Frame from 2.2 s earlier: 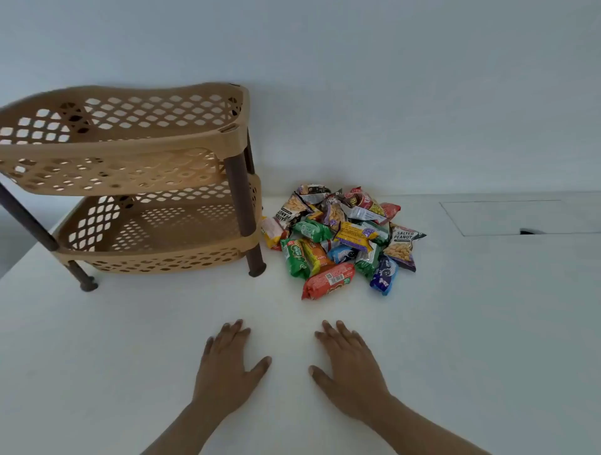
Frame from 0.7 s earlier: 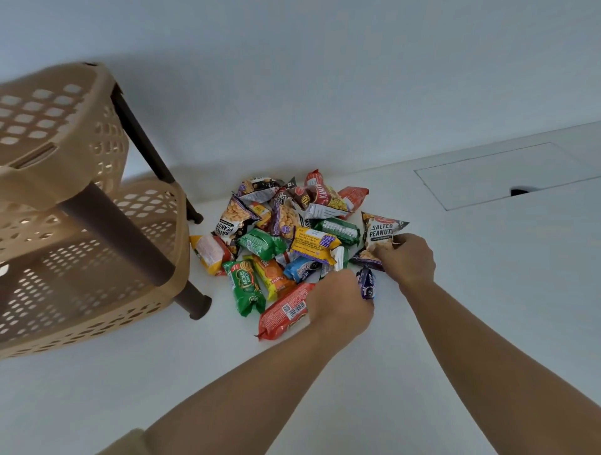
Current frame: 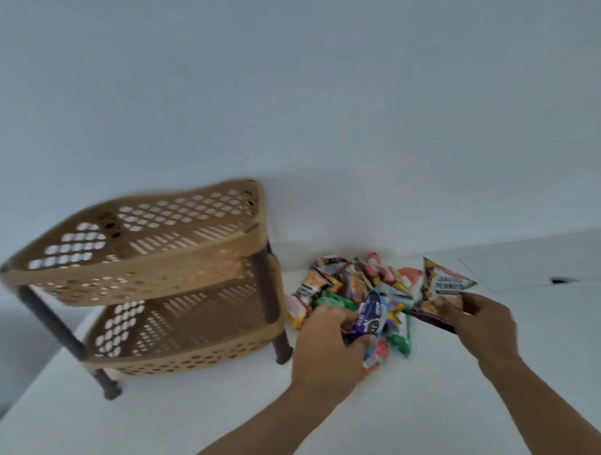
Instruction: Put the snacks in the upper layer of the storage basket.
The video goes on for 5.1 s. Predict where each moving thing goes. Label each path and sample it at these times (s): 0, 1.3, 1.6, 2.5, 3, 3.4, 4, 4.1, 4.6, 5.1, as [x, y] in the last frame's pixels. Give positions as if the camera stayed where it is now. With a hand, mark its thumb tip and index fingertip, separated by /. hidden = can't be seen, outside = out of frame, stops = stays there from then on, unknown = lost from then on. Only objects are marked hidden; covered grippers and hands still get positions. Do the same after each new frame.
dark blue cookie pack: [370, 316] [233, 242] [237, 241] [237, 238] [234, 253] stops
salted peanuts packet: [441, 295] [222, 180] [228, 206] [235, 218] stops
yellow and purple biscuit pack: [395, 311] [395, 311] [395, 311] [395, 311] [395, 311] [395, 311] [395, 311] [395, 311] [392, 311] [391, 295]
left hand: [373, 331]/[362, 318] [237, 238]/[228, 235] [230, 248]/[225, 248] [232, 239]/[220, 241] [257, 304]/[252, 291] [331, 409]/[329, 387] [379, 374]/[366, 348] [382, 363]/[369, 336] [385, 324]/[387, 289] [395, 303]/[384, 278]
right hand: [436, 300]/[448, 302] [244, 174]/[232, 165] [237, 195]/[228, 192] [241, 205]/[232, 199] [283, 225]/[283, 207] [387, 367]/[387, 345] [415, 360]/[413, 331] [412, 340]/[412, 313] [402, 287]/[403, 264] [403, 286]/[402, 283]

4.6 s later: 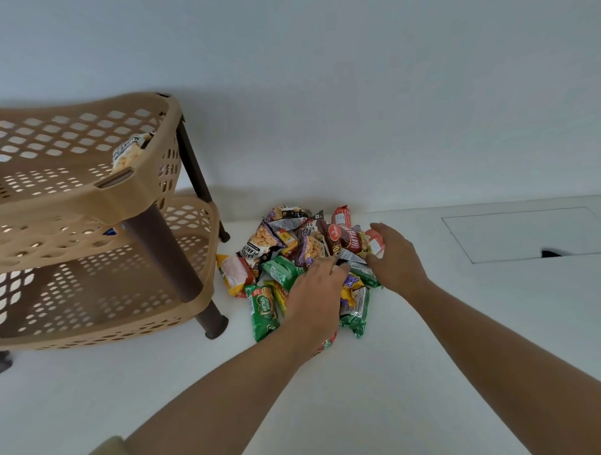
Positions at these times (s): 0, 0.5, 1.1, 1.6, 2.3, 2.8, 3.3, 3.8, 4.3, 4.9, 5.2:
yellow and purple biscuit pack: [349, 284] [347, 271] [271, 280] outside [47, 193] [59, 194] stops
maroon and yellow snack mix packet: [348, 238] [349, 237] [347, 233] [241, 137] [41, 78] [19, 87] [26, 121] [60, 158] [64, 165] stops
left hand: [337, 301]/[346, 260] [349, 283]/[341, 249] [274, 316]/[248, 260] outside [17, 195]/[62, 164] outside/[45, 149] outside [19, 177]/[35, 155] [25, 167]/[45, 154] outside [59, 311]/[58, 268]
right hand: [366, 256]/[372, 227] [368, 253]/[367, 250] [372, 253]/[376, 246] [280, 165]/[284, 159] [77, 74]/[73, 79] [56, 80]/[42, 88] [38, 106]/[39, 113] [82, 160]/[94, 158] [90, 165]/[102, 165] outside [137, 226]/[112, 221]

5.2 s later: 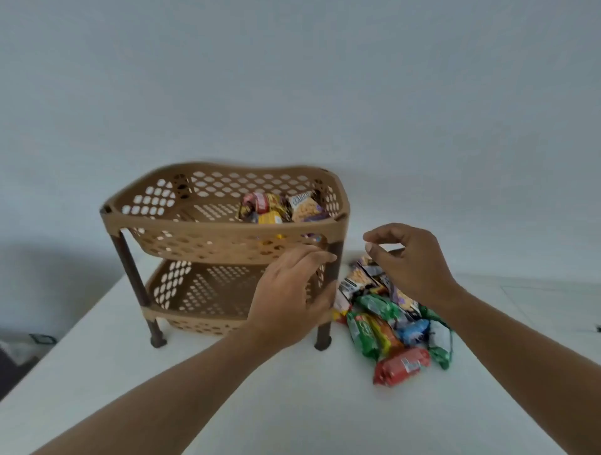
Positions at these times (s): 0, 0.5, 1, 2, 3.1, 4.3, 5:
green biscuit pack: [380, 308] [380, 308] [380, 308] [388, 308] [327, 294] [206, 189] [227, 219]
salted peanuts packet: [404, 299] [404, 299] [404, 299] [401, 293] [396, 240] [263, 192] [222, 160]
left hand: [334, 282]/[330, 260] [390, 368]/[376, 338] [395, 331]/[384, 310] [390, 312]/[387, 300] [329, 283]/[322, 277] [191, 161]/[192, 177] [218, 201]/[217, 214]
right hand: [368, 244]/[364, 239] [443, 343]/[439, 332] [426, 328]/[423, 315] [406, 305]/[406, 287] [402, 260]/[403, 229] [270, 212]/[262, 174] [231, 169]/[224, 146]

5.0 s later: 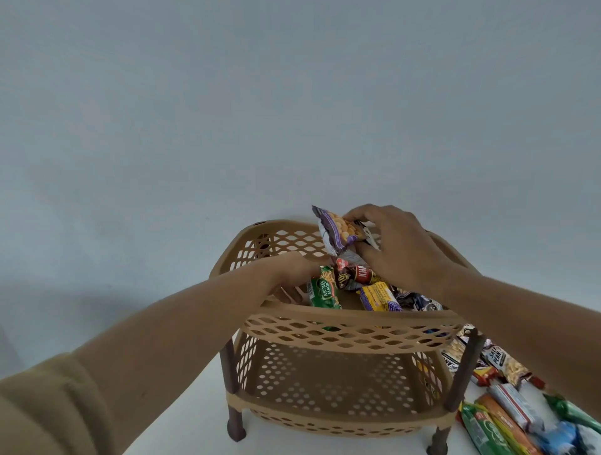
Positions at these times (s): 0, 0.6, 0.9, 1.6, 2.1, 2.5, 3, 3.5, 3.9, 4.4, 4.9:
green biscuit pack: [324, 289] [331, 301] [337, 305] [329, 310] stops
salted peanuts packet: [342, 232] [309, 240] [322, 268] [319, 270] [322, 270] [319, 273] stops
left hand: [317, 269]/[314, 283] [333, 288]/[319, 293] [337, 289]/[310, 293] [304, 287]/[298, 281] [303, 278]/[303, 269] [300, 268]/[300, 227] [375, 352]/[354, 299] outside outside outside/[483, 440] [507, 442]/[482, 448]
right hand: [353, 242]/[345, 216] [332, 234]/[310, 228] [329, 250]/[324, 258] [321, 272]/[305, 253] [327, 269]/[309, 250] [328, 256]/[323, 241] [417, 332]/[412, 315] outside outside outside outside

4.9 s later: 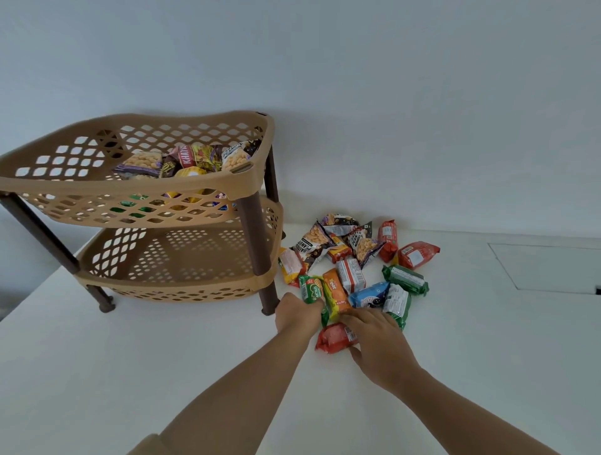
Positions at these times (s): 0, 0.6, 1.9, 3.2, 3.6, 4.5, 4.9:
green biscuit pack: [314, 295] [313, 307] outside [99, 182] [93, 182] [96, 183] [99, 183]
red biscuit pack: [337, 338] [343, 351] [108, 266] [126, 137] [127, 150] [139, 167] [139, 165]
left hand: [319, 297]/[302, 303] [318, 307]/[302, 312] outside [90, 183]/[93, 179] [78, 178]/[79, 172] [80, 175]/[87, 171] [86, 180]/[92, 173]
right hand: [350, 357]/[340, 323] [347, 379]/[347, 345] [30, 274]/[88, 256] [95, 120]/[113, 122] [96, 131]/[105, 138] [96, 152]/[115, 148] [102, 157]/[122, 154]

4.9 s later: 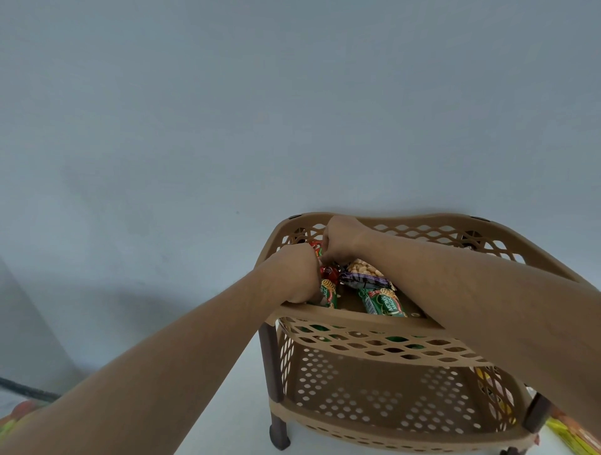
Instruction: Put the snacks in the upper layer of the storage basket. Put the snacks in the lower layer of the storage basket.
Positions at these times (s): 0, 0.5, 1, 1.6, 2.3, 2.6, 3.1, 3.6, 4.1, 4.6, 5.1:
green biscuit pack: [327, 293] [325, 313] stops
orange and yellow biscuit pack: [575, 433] [575, 433] [575, 433] [575, 433] [575, 433] [575, 433] [575, 433] [575, 433] [581, 447] outside outside
salted peanuts packet: hidden hidden hidden [538, 371] [538, 371] [538, 371] [538, 371] [538, 371] [530, 367] [567, 362] outside
left hand: [322, 291]/[315, 280] [339, 281]/[320, 272] [371, 328]/[348, 286] outside outside outside outside outside/[573, 453] outside outside outside
right hand: [316, 260]/[330, 256] [333, 244]/[341, 244] [398, 287]/[394, 268] outside outside outside outside outside [541, 360]/[552, 376] [573, 362]/[583, 367] outside

